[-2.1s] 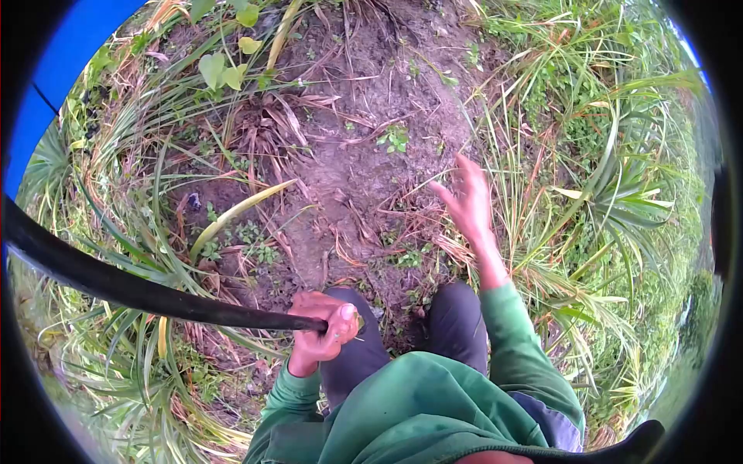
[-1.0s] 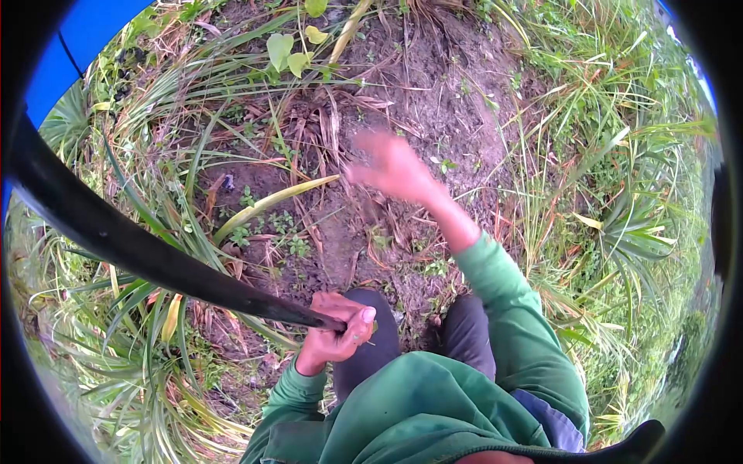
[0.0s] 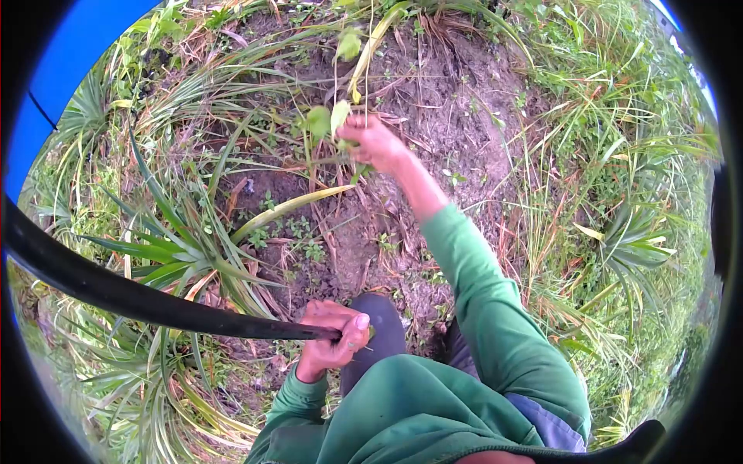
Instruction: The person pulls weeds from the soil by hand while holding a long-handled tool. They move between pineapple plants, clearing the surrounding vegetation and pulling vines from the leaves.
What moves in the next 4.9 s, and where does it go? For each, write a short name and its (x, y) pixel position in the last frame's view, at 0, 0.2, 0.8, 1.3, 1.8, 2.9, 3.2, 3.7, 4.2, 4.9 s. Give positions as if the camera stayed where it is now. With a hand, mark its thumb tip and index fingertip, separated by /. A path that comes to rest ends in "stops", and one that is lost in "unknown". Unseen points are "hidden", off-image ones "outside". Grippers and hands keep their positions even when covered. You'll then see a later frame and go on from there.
blue umbrella with long black shaft: (157, 306) (153, 316) (158, 329) (157, 319) (165, 372) (163, 322) (169, 323) (174, 341) outside hidden
long vine with heart-shaped leaves: (342, 81) (379, 121) (481, 145) (519, 213) (501, 247) (441, 216) (434, 260) (444, 294) (436, 255) (411, 271)
left hand: (367, 317)/(354, 338) (365, 322)/(350, 347) (393, 343)/(377, 360) (409, 364)/(392, 381) (412, 360)/(396, 374) (404, 356)/(390, 376) (408, 361)/(393, 384) (410, 377)/(390, 400) (428, 379)/(402, 404) outside
right hand: (335, 137)/(334, 140) (374, 221)/(375, 226) (501, 322)/(502, 323) (517, 384)/(516, 383) (519, 344)/(542, 316) (418, 277)/(419, 280) (417, 333)/(424, 329) (392, 173)/(425, 154) (407, 171)/(413, 170) (407, 398)/(406, 396)

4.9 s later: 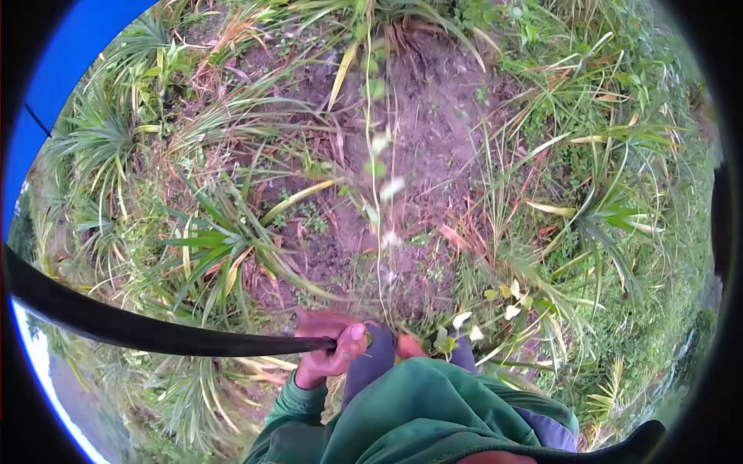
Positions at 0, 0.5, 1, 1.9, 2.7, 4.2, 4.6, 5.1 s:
blue umbrella with long black shaft: (157, 338) (70, 322) hidden hidden hidden hidden hidden hidden
long vine with heart-shaped leaves: (387, 238) (390, 273) (277, 268) (421, 153) stops
left hand: (359, 324)/(349, 347) (300, 408)/(304, 430) outside unknown
right hand: (393, 335)/(393, 334) (395, 282)/(400, 280) (213, 392)/(209, 380) (469, 331)/(473, 306) (596, 262)/(587, 238) (563, 395)/(566, 383) (586, 383)/(588, 373) (660, 330)/(673, 296)

